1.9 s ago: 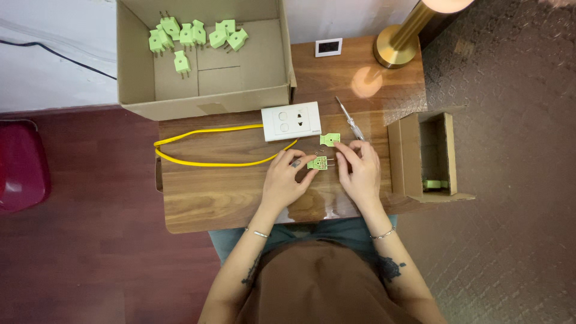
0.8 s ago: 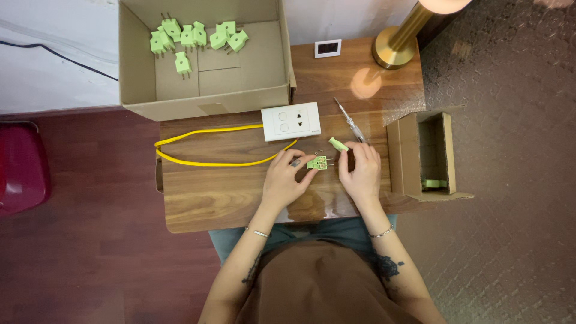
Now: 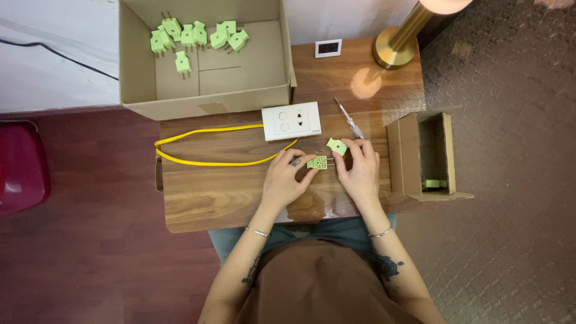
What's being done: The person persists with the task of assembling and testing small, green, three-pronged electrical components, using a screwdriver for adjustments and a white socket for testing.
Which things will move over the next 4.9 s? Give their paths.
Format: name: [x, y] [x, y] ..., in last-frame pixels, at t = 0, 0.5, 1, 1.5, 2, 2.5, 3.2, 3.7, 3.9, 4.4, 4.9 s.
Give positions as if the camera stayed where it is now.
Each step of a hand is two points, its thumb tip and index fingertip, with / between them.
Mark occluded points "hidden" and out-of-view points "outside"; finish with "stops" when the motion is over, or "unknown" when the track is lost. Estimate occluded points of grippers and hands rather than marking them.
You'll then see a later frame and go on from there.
green plug cover: [337, 146] [323, 161] [318, 163] [318, 165] [319, 163] stops
left hand: [315, 170]/[315, 158] [314, 172]/[315, 156] [313, 172]/[315, 155] [314, 174]/[315, 159] [313, 169]/[315, 162] [311, 171]/[313, 166] [301, 165]/[306, 155] [304, 160]/[304, 157] [305, 162]/[306, 157] [306, 160]/[306, 158] [315, 167]/[316, 164]
right hand: [336, 155]/[343, 141] [324, 169]/[325, 154] stops

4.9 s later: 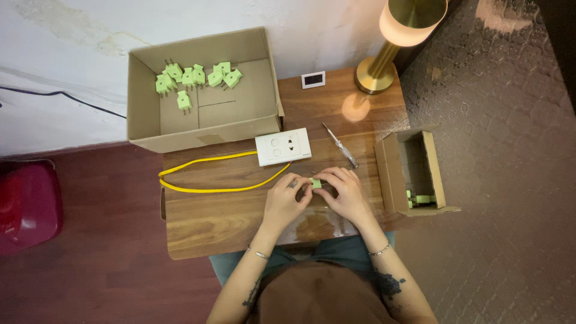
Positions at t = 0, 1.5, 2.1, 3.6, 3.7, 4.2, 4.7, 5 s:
green plug body with metal prongs: [315, 184] [314, 186] [303, 170] [308, 175] [307, 176] [305, 171] stops
green plug cover: [315, 184] [314, 186] [303, 169] stops
clear-handled screwdriver: [339, 145] [339, 145] [339, 145] [339, 145] [339, 145] [340, 144] [343, 167] [340, 189]
left hand: [308, 188]/[309, 185] [307, 194]/[312, 184] [301, 177]/[300, 170] [306, 185]/[306, 174] [306, 185]/[307, 174] [303, 179]/[302, 172] stops
right hand: [315, 190]/[315, 178] [316, 187]/[317, 177] [314, 176]/[314, 170] [309, 178]/[315, 177] [308, 178]/[315, 177] [345, 161]/[352, 149] [347, 174]/[351, 169] [345, 196]/[346, 190]

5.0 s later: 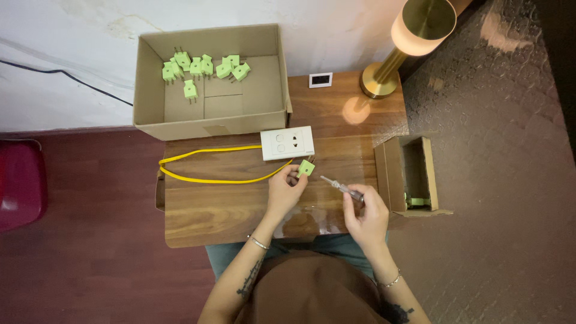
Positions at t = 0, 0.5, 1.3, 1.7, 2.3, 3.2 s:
clear-handled screwdriver: [342, 187] [332, 182] [329, 177] stops
right hand: [347, 194]/[349, 189] [336, 189]/[337, 184] [332, 185]/[332, 181] [331, 184]/[333, 180] [332, 186]/[332, 177] [334, 181]/[335, 172]

